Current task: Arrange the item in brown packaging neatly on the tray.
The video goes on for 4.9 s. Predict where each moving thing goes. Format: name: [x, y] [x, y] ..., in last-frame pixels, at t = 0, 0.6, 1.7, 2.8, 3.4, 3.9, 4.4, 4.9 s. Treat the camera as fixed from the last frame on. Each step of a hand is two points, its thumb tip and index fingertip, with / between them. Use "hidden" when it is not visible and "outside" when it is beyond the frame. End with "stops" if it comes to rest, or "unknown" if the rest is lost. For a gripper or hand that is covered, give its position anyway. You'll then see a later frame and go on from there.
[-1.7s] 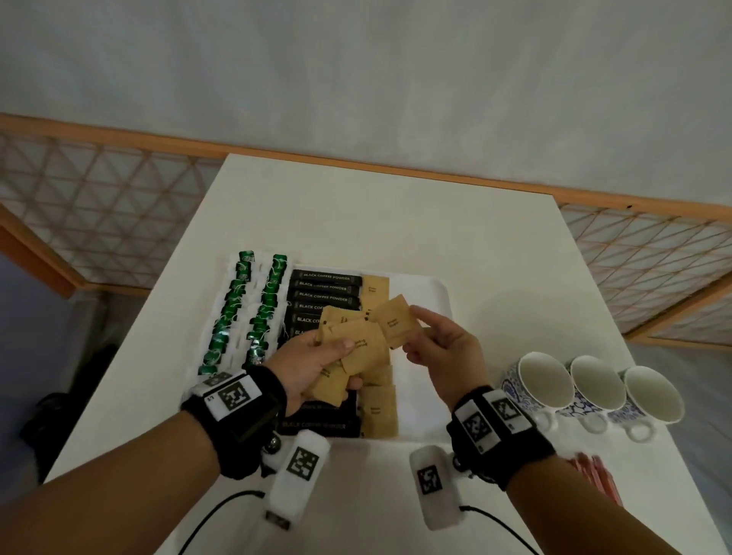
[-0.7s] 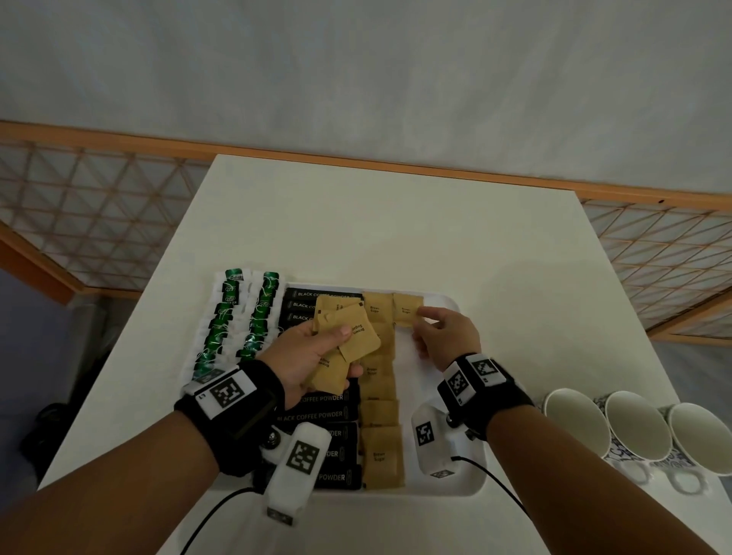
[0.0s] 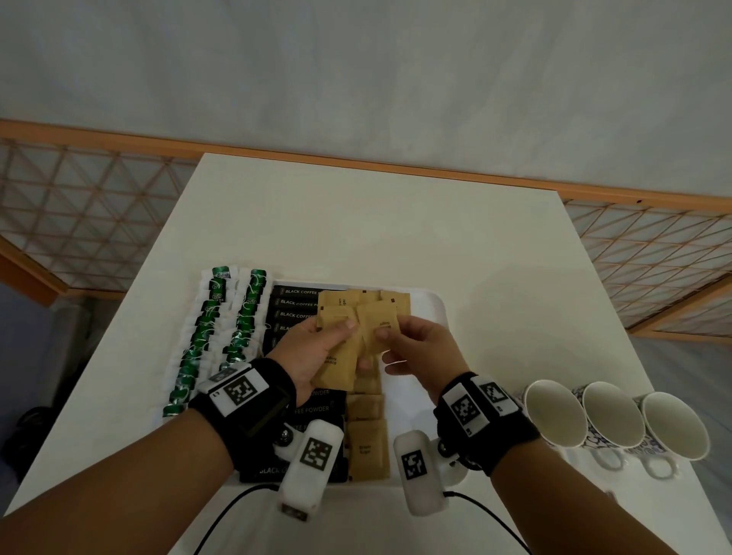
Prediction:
brown sugar packet: [379, 325] [367, 347] [403, 316] [394, 334] stops
brown sugar packet: hidden [340, 312] [350, 312] [350, 312] [350, 312] [341, 305] [359, 344] [401, 363]
brown sugar packet: hidden hidden [303, 320] [312, 317] [307, 315] [304, 315] [325, 325] [321, 335]
left hand: [357, 318]/[362, 318] [351, 324]/[354, 326] [325, 323]/[322, 320] [329, 320]/[328, 320] [322, 316]/[324, 319] [321, 315]/[322, 319] [347, 327]/[346, 333] [334, 342]/[338, 346]
right hand: [379, 331]/[373, 326] [382, 344]/[370, 341] [422, 309]/[410, 305] [419, 314]/[413, 301] [368, 306]/[368, 300] [344, 317]/[356, 309] [348, 364]/[353, 358] [410, 363]/[413, 350]

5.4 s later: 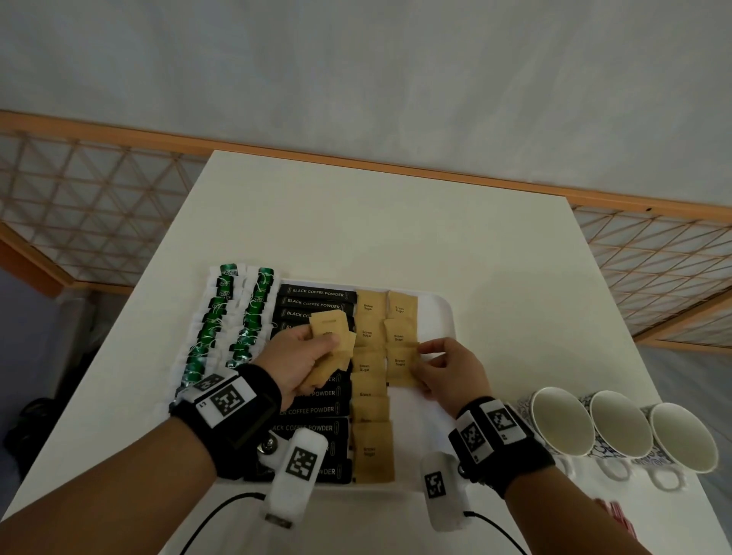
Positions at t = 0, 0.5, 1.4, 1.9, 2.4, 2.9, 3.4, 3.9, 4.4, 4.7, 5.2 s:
brown sugar packet: [329, 327] [354, 341] [380, 377] [406, 391] [409, 388] [403, 388] [403, 386] stops
brown sugar packet: hidden hidden hidden [346, 390] [319, 386] [336, 395] [367, 387] [380, 386] [414, 411] [410, 417] [407, 418]
brown sugar packet: hidden hidden hidden hidden hidden [313, 368] [337, 363] [353, 370] [361, 373] [355, 379] [380, 392]
left hand: [337, 335]/[343, 336] [360, 349]/[361, 348] [379, 376]/[378, 371] [352, 382]/[356, 377] [314, 398]/[335, 369] [332, 397]/[337, 368] [356, 390]/[356, 357] [368, 380]/[375, 365] [351, 365]/[353, 363] [338, 376]/[346, 363] [360, 378]/[365, 369]
right hand: [413, 358]/[417, 351] [407, 343]/[406, 342] [400, 401]/[391, 399] [426, 384]/[428, 363] [423, 378]/[422, 358] [419, 375]/[419, 354] [374, 384]/[380, 372] [397, 394]/[391, 384] [426, 399]/[418, 399] [423, 409]/[417, 405] [416, 370]/[396, 387]

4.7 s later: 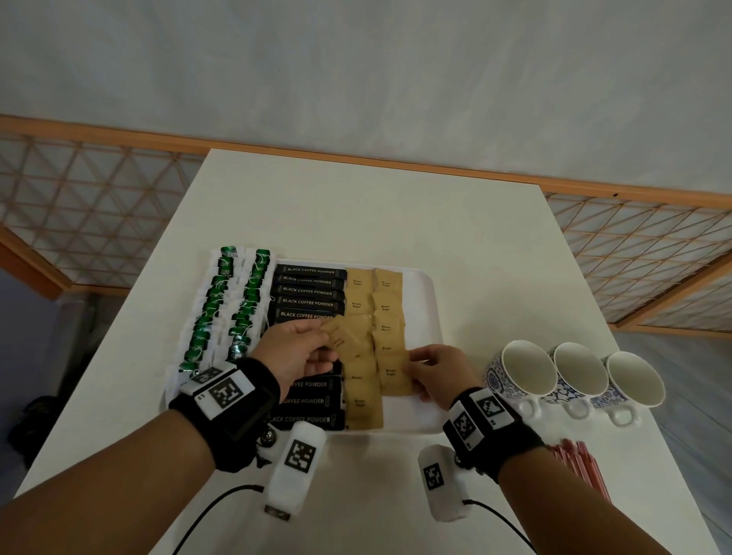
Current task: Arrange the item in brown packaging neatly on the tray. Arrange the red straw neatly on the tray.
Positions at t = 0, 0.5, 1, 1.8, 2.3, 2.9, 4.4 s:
brown sugar packet: [345, 338] [367, 346] [396, 346] [398, 402] stops
bunch of red straws: [589, 469] [589, 469] [589, 469] [589, 469] [589, 469] [589, 469] outside
bunch of red straws: [568, 460] [568, 460] [568, 460] [568, 460] [568, 460] [568, 460] outside
left hand: [330, 335]/[337, 324] [349, 337]/[354, 330] [375, 338]/[385, 329] [344, 364]/[351, 336] [347, 348]/[347, 324] [350, 329]/[341, 300] [477, 554]/[478, 529]
right hand: [407, 366]/[401, 361] [399, 327]/[381, 343] [419, 331]/[400, 354] [411, 388]/[406, 368] [408, 364]/[416, 327] [407, 339]/[414, 308] outside/[494, 480]

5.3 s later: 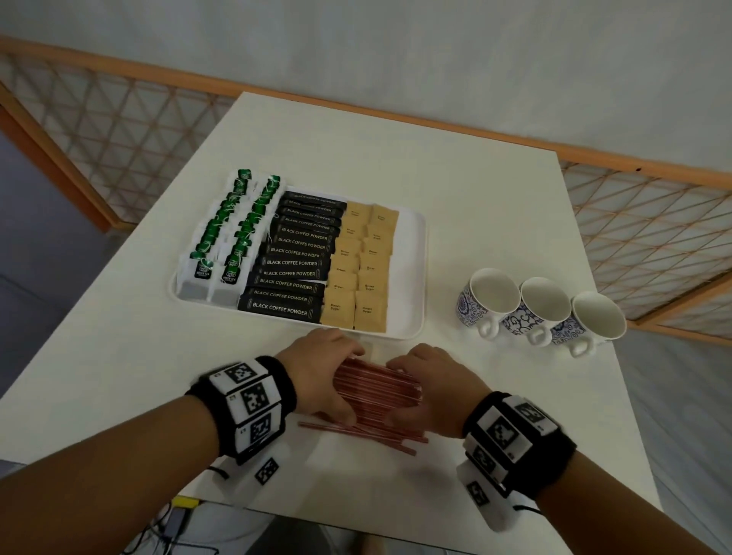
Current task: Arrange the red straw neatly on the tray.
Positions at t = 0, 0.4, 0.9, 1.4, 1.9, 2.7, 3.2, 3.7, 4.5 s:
bunch of red straws: [375, 383] [375, 383] [374, 376] [372, 376] [371, 374] [339, 333] [333, 343] [355, 315] [363, 275]
left hand: [360, 417]/[365, 350] [360, 382]/[368, 359] [351, 382]/[356, 360] [353, 385]/[364, 353] [356, 379]/[375, 345] [368, 341]/[361, 313] [361, 329]/[362, 317] [372, 330]/[379, 319] [367, 211]/[374, 230]
right hand: [384, 409]/[382, 360] [384, 395]/[373, 363] [377, 386]/[375, 356] [376, 387]/[376, 356] [374, 380]/[370, 348] [315, 296]/[329, 301] [315, 333]/[327, 329] [342, 288]/[352, 293] [367, 293]/[367, 282]

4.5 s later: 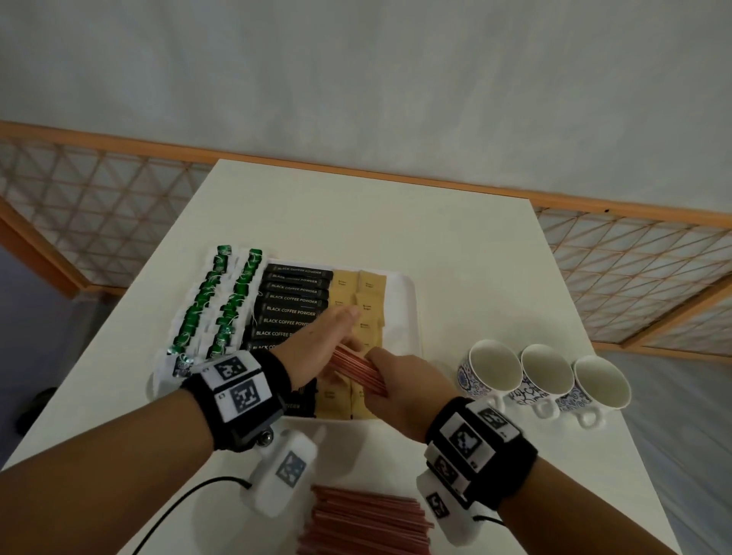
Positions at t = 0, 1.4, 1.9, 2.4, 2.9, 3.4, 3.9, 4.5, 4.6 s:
bunch of red straws: [358, 367] [402, 309] [404, 309] [402, 309] [397, 306] stops
bunch of red straws: [366, 522] [366, 522] [366, 522] [366, 522] [366, 522] [378, 522] [375, 477] [374, 471] [375, 465]
left hand: [359, 302]/[365, 314] [394, 316]/[404, 299] [397, 348]/[397, 277] [399, 346]/[396, 282] [365, 401]/[370, 378] outside/[372, 496] [369, 504]/[370, 475] [364, 484]/[367, 456] [362, 482]/[367, 454]
right hand: [364, 387]/[363, 371] [413, 326]/[411, 330] [417, 328]/[413, 320] [417, 328]/[414, 320] [385, 415]/[377, 400] outside/[376, 488] [402, 512]/[388, 484] [394, 500]/[384, 475] [395, 496]/[386, 470]

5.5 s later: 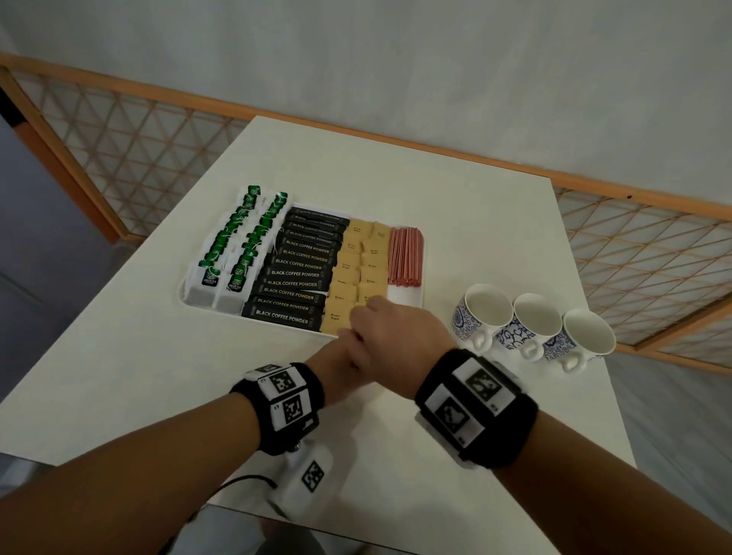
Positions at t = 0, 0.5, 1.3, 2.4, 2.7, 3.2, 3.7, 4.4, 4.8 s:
bunch of red straws: [359, 357] [352, 367] [383, 325] [400, 305] [398, 306] [393, 305] [394, 305] stops
left hand: [360, 330]/[372, 336] [359, 342]/[372, 356] [386, 323]/[395, 297] [388, 297]/[403, 295] [386, 293]/[402, 298] [362, 278]/[370, 256] [376, 283]/[381, 258] [382, 284]/[391, 268] [386, 269]/[409, 254]
right hand: [341, 326]/[355, 325] [323, 335]/[339, 330] [375, 334]/[388, 339] [411, 312]/[408, 323] [420, 315]/[415, 312] [420, 325]/[415, 320] [418, 326]/[412, 327] [415, 326]/[414, 324] [415, 325]/[412, 319]

